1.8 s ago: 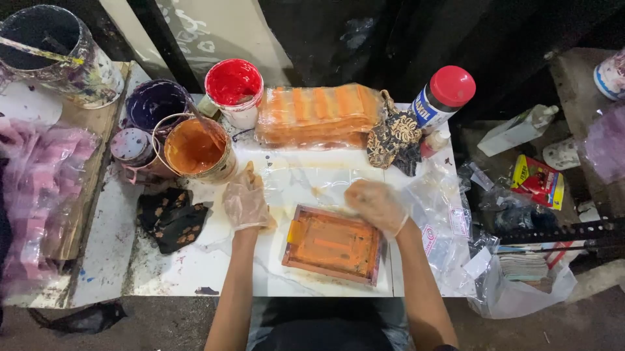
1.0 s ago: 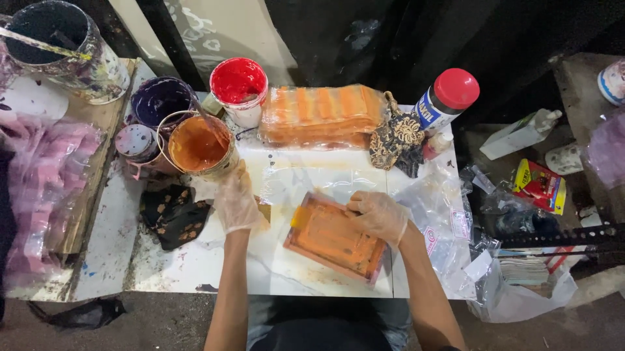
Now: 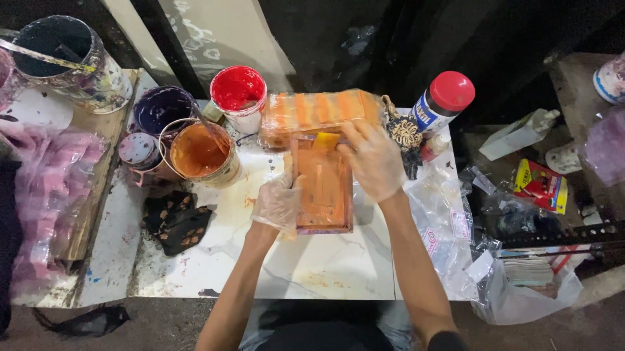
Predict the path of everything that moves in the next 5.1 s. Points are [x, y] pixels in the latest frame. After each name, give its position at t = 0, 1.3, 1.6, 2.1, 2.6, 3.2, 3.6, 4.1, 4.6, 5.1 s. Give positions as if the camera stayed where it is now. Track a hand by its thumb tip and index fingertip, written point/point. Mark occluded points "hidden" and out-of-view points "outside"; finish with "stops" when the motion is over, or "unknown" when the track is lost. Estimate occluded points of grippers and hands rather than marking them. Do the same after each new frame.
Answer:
wooden screen-printing frame with orange ink: [321, 183] [276, 190] stops
small yellow squeegee: [325, 142] [290, 161] [288, 162] [288, 162] [288, 162] [270, 183] [271, 179] [275, 214] [282, 170] [273, 169]
left hand: [306, 184]/[299, 179] [256, 184]/[246, 183] [262, 176]/[251, 182] [265, 180]/[248, 180] [256, 183]/[250, 182] [259, 183]/[250, 192] [257, 181]/[251, 195] [255, 184]/[250, 195] [251, 184]/[247, 196] [251, 188]/[247, 199]
right hand: [337, 142]/[340, 128] [289, 163]/[293, 158] [290, 165]/[293, 162] [290, 164]/[294, 160] [290, 163]/[294, 159] [268, 181]/[273, 185] [268, 175]/[275, 178] [278, 207]/[281, 219] [288, 169]/[289, 175] [271, 166]/[279, 167]

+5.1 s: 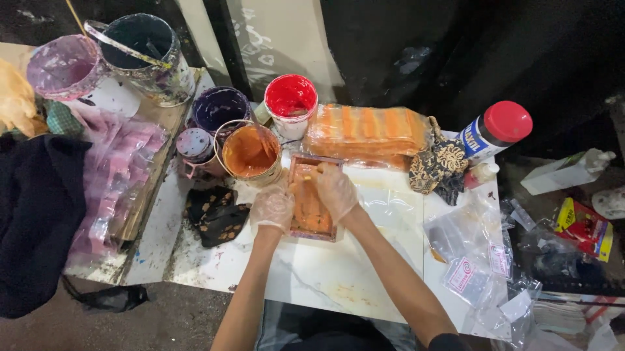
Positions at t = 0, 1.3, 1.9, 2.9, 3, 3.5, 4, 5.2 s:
small yellow squeegee: [311, 176] [311, 194] [310, 215] [304, 174] [304, 179] [312, 190] [301, 213] [314, 170]
left hand: [289, 193]/[283, 203] [285, 195]/[285, 196] [288, 191]/[283, 199] [296, 180]/[285, 198] [288, 193]/[282, 204] [285, 199]/[283, 201] [289, 191]/[287, 175] [288, 194]/[282, 199]
right hand: [309, 174]/[317, 175] [309, 193]/[321, 193] [311, 212]/[316, 221] [306, 176]/[309, 180] [307, 176]/[307, 180] [304, 193]/[314, 189] [306, 217]/[307, 221] [314, 176]/[318, 174]

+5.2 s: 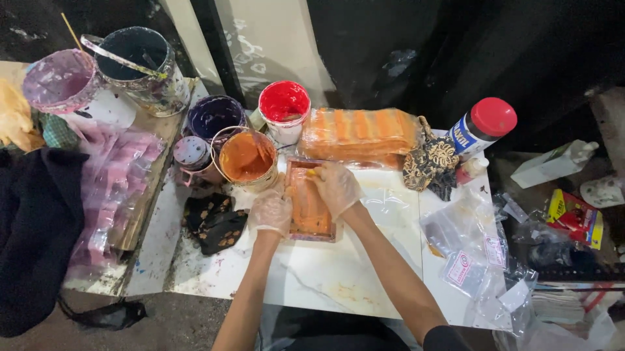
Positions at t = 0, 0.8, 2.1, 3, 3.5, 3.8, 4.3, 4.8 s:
wooden screen-printing frame with orange ink: [311, 199] [310, 199] [309, 200] [337, 146] [351, 153] [357, 166] [361, 180] [328, 202]
small yellow squeegee: [311, 174] [311, 193] [313, 165] [340, 96] [355, 109] [363, 125] [370, 143] [331, 166]
left hand: [286, 198]/[280, 204] [288, 195]/[283, 195] [291, 201]/[285, 200] [310, 150]/[302, 135] [323, 155]/[319, 153] [317, 167]/[324, 137] [295, 184]/[294, 174] [297, 190]/[293, 177]
right hand: [312, 179]/[315, 177] [317, 183]/[325, 191] [357, 169]/[351, 162] [373, 159]/[371, 149] [376, 168]/[382, 167] [380, 181]/[385, 180] [385, 196]/[386, 202] [351, 217]/[352, 221]

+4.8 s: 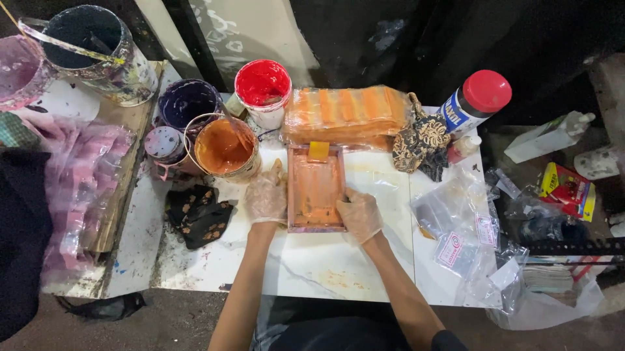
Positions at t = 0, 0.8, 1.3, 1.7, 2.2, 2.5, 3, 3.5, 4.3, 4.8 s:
wooden screen-printing frame with orange ink: [316, 188] [332, 183] [326, 182] [315, 185] stops
small yellow squeegee: [318, 151] [338, 146] [328, 144] [317, 148] [316, 150] [316, 150] [316, 150] [314, 149] [308, 202] [308, 185]
left hand: [284, 177]/[279, 163] [281, 180]/[277, 165] [290, 173]/[282, 162] [286, 175]/[281, 178] [285, 176]/[278, 165] [286, 176]/[277, 165] [278, 176]/[270, 177] [294, 182]/[288, 191] [291, 188]/[285, 198] [290, 197]/[284, 196]
right hand: [340, 204]/[342, 208] [356, 198]/[357, 199] [348, 192]/[349, 194] [340, 194]/[343, 196] [338, 196]/[342, 201] [336, 196]/[341, 201] [332, 192]/[343, 194] [324, 142]/[319, 138] [304, 205]/[309, 210] [313, 185]/[319, 192]

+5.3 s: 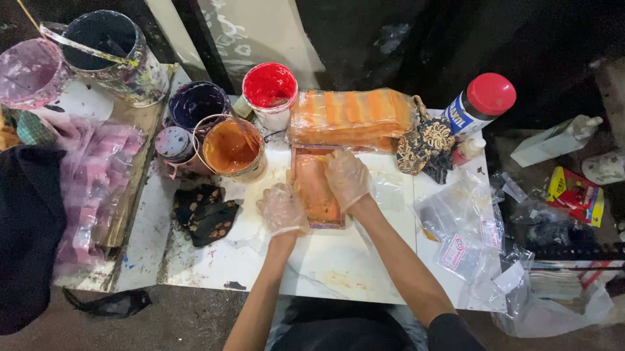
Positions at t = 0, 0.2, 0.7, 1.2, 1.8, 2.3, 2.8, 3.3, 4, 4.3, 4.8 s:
small yellow squeegee: [327, 159] [316, 175] [312, 162] [318, 206] [311, 195] [308, 162] [313, 205] [313, 184] [310, 182] [317, 210] [312, 191]
right hand: [326, 159]/[333, 164] [318, 175]/[321, 180] [318, 165]/[321, 168] [324, 203]/[326, 208] [316, 190]/[318, 196] [312, 162]/[312, 167] [315, 201]/[322, 211] [319, 183]/[324, 190] [313, 178]/[313, 186] [321, 210]/[325, 218] [319, 193]/[319, 199]

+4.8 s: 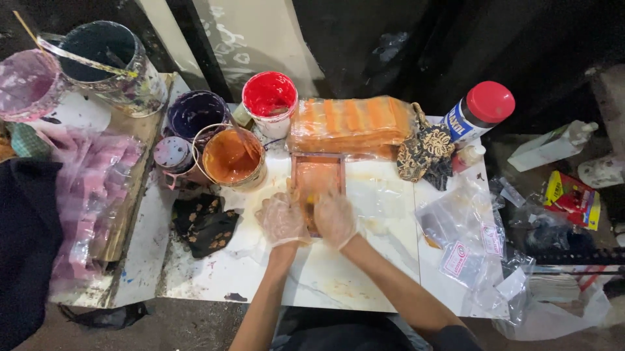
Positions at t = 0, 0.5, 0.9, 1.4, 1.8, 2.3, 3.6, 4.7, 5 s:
wooden screen-printing frame with orange ink: [318, 194] [319, 194] [319, 195] [318, 194] [318, 194] [317, 195] [316, 195] [343, 197] [333, 196]
small yellow squeegee: [312, 199] [307, 169] [313, 166] [315, 194] [314, 225] [320, 186] [323, 163] [350, 164] [339, 163]
left hand: [295, 199]/[289, 206] [294, 199]/[289, 205] [296, 196]/[289, 203] [295, 195]/[288, 204] [295, 193]/[289, 201] [292, 196]/[289, 196] [292, 189]/[274, 195] [292, 190]/[277, 197] [290, 190]/[277, 191]
right hand: [319, 201]/[319, 207] [306, 174]/[312, 173] [314, 169]/[317, 170] [316, 193]/[315, 196] [316, 220]/[318, 226] [317, 187]/[318, 184] [337, 210]/[339, 198] [367, 213]/[370, 203] [356, 210]/[360, 205]

